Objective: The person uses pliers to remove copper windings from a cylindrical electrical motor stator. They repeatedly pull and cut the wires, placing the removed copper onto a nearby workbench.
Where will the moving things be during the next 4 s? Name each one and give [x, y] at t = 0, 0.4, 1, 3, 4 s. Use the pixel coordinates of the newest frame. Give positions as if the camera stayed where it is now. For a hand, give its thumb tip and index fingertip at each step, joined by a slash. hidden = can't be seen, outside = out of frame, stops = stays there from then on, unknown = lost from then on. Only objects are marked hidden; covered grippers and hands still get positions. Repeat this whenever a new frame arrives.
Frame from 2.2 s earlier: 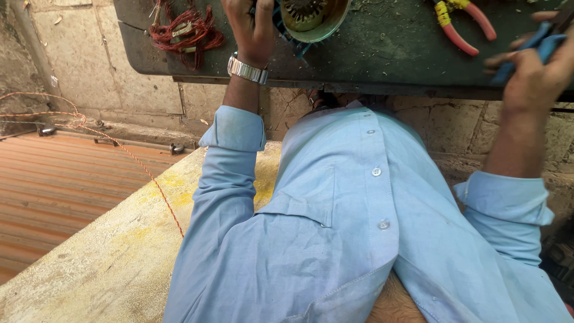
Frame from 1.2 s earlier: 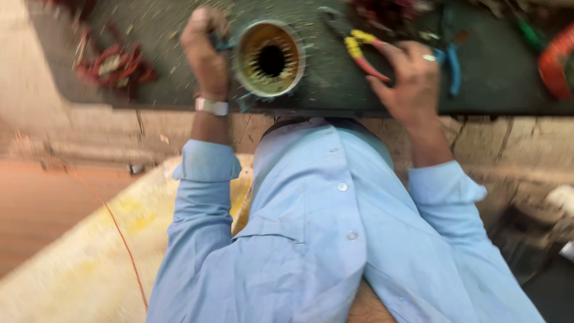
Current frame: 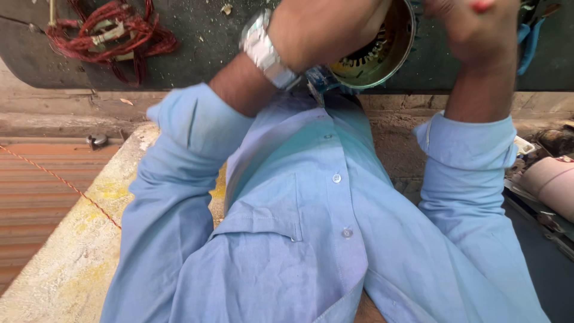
red and yellow cutting pliers: [475, 4] [529, 1] [450, 48] outside [440, 21]
blue finned motor stator: [368, 45] [365, 40] [360, 30] [361, 37] [360, 39]
right hand: [449, 1]/[454, 9] [566, 15]/outside [508, 73]/[553, 15] outside [550, 31]/[517, 7]

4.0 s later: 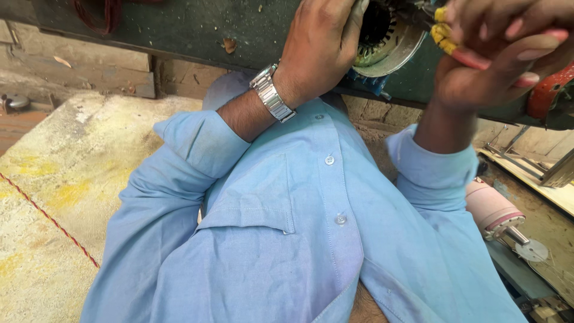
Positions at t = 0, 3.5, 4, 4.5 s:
red and yellow cutting pliers: [450, 31] [449, 66] [445, 48] [444, 47]
blue finned motor stator: [381, 31] hidden hidden [374, 45]
right hand: [557, 52]/[531, 27] [564, 116]/[528, 57] [546, 83]/[544, 19] [563, 79]/[512, 51]

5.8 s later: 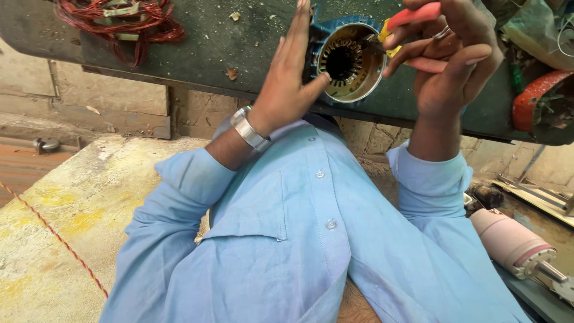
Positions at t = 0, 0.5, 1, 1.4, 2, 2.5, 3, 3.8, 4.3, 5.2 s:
red and yellow cutting pliers: [396, 40] [407, 81] [429, 69] [477, 67] [410, 65] [406, 76] [482, 79] [420, 75] [416, 87] [460, 78]
left hand: [324, 70]/outside [337, 43]/[348, 15] [342, 28]/[350, 11] [342, 29]/[349, 15] [341, 29]/[342, 19] [344, 28]/[349, 12] [345, 27]/[355, 9] [345, 32]/[336, 36] unknown
right hand: [485, 65]/outside [490, 93]/[463, 64] [540, 53]/[494, 55] outside/[556, 58] [490, 96]/[497, 26] [467, 77]/[449, 67] outside/[566, 75] [498, 91]/[501, 37] [466, 103]/[442, 70] [542, 122]/[545, 78]

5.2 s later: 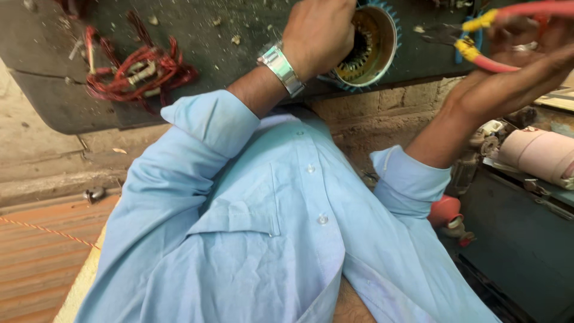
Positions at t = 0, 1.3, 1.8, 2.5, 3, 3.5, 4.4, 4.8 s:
red and yellow cutting pliers: [475, 38] [434, 32] [494, 31] [455, 34] [481, 43] [486, 51] [443, 29] [438, 48]
blue finned motor stator: [363, 47] [366, 48] [370, 50] [368, 51] [373, 50] [371, 55] [367, 49] [365, 49]
left hand: [345, 25]/[348, 15] [347, 22]/outside [349, 23]/outside [351, 26]/outside [358, 25]/outside [355, 26]/outside [349, 23]/outside [348, 25]/outside
right hand: [571, 64]/[566, 16] [525, 3]/[486, 19] outside [511, 54]/outside [523, 26]/[485, 36] outside/[558, 18] [508, 41]/outside [461, 65]/[436, 45]

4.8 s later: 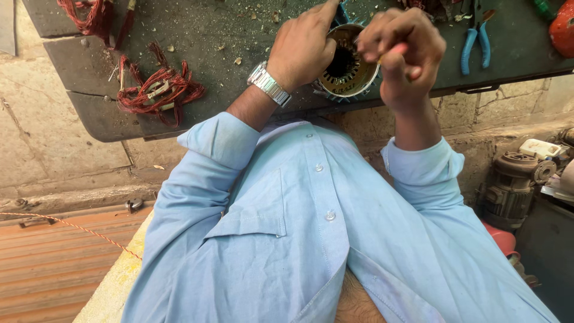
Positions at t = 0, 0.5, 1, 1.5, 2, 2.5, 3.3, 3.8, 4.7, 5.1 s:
red and yellow cutting pliers: [381, 47] [430, 66] [394, 47] [372, 54] [369, 52] [440, 53] [369, 62] [400, 71] [374, 50] [367, 57]
left hand: [327, 40]/outside [328, 43]/outside [328, 40]/[336, 12] [329, 42]/[333, 19] [329, 41]/[334, 18] [332, 42]/[336, 19] [331, 39]/[336, 23] [330, 41]/[338, 7] [344, 21]/[336, 23] [345, 22]/[337, 25]
right hand: [399, 59]/[385, 46] [554, 44]/[495, 35] [475, 55]/[466, 1] [420, 68]/[415, 19] [410, 28]/[402, 29] [554, 43]/[542, 14] [408, 77]/[417, 34] [485, 33]/[465, 38] [444, 57]/outside [410, 60]/[395, 36]

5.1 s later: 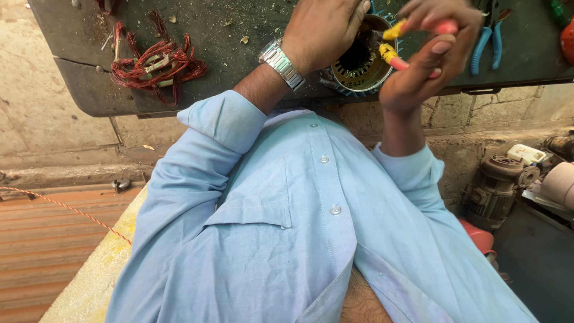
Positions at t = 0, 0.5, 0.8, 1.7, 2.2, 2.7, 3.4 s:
red and yellow cutting pliers: [392, 43] [441, 52] [404, 51] [390, 40] [403, 54] [380, 36] [396, 60]
left hand: [366, 5]/[356, 7] [366, 6]/outside [366, 5]/[358, 1] [365, 5]/[358, 1] [365, 6]/outside [364, 5]/[357, 1] [364, 7]/outside
right hand: [439, 50]/[424, 23] [568, 58]/[521, 9] [495, 55]/outside [464, 29]/[428, 24] [478, 53]/outside [433, 50]/outside [473, 63]/[447, 19]

